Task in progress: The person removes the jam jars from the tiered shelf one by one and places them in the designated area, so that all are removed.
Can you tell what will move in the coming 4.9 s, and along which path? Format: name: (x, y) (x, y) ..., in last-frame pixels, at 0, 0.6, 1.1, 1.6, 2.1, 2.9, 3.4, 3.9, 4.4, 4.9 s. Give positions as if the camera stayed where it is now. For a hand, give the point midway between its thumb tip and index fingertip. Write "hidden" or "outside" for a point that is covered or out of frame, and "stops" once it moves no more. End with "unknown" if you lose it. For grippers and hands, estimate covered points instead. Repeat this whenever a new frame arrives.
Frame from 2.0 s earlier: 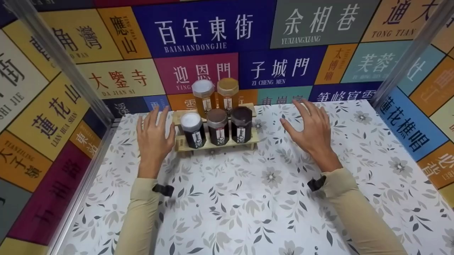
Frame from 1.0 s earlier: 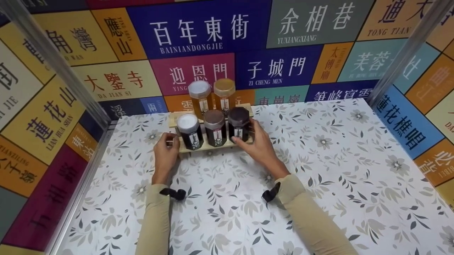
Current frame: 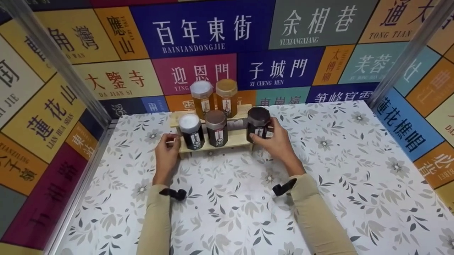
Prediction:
dark jam jar with black lid: (258, 125) (268, 128) (266, 121) stops
dark red jam jar with brown lid: (217, 128) (217, 128) (217, 128) (217, 128) (217, 128) (217, 128) (225, 134) (249, 133) (274, 129) (289, 128)
right hand: (262, 124) (273, 125) (271, 119) (274, 121) (254, 121) (222, 129) (229, 134) (253, 134) (279, 128) (293, 128)

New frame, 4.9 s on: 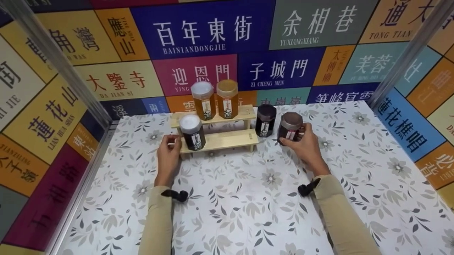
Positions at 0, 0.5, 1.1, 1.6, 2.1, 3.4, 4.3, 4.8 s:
dark red jam jar with brown lid: (289, 129) (287, 121) stops
dark jam jar with white lid: (192, 132) (192, 132) (192, 132) (192, 132) (192, 132) (198, 137) (246, 141) (281, 138)
right hand: (294, 128) (291, 123) (292, 114) (264, 116) (217, 137) (205, 136) (249, 140) (285, 135)

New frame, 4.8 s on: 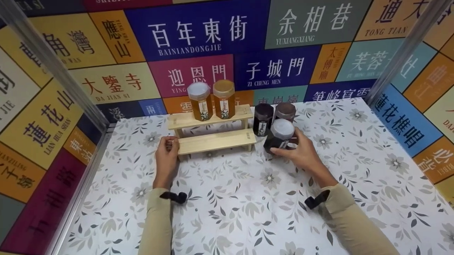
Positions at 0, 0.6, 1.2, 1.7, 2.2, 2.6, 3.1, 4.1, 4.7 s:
dark jam jar with white lid: (279, 137) (301, 133) (305, 121) stops
amber jam jar with gold lid: (224, 98) (224, 98) (224, 98) (224, 98) (224, 98) (224, 98) (224, 98) (225, 101) (241, 117)
right hand: (283, 134) (306, 130) (310, 119) (311, 118) (312, 104) (270, 105) (237, 107) (232, 103) (247, 117)

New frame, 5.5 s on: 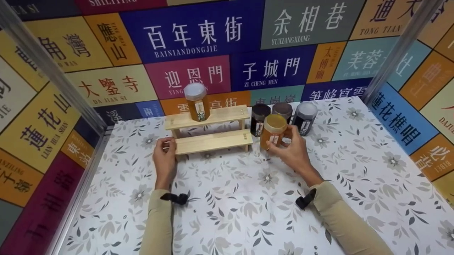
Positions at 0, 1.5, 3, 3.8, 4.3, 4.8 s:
right hand: (279, 131) (280, 131) (263, 107) (217, 106) (207, 105) (205, 106)

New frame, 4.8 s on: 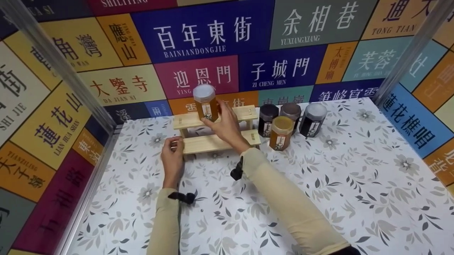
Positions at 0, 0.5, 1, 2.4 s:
amber jam jar with white lid: (206, 103) (215, 109) (240, 124) (306, 132)
right hand: (214, 106) (222, 112) (245, 127) (310, 133)

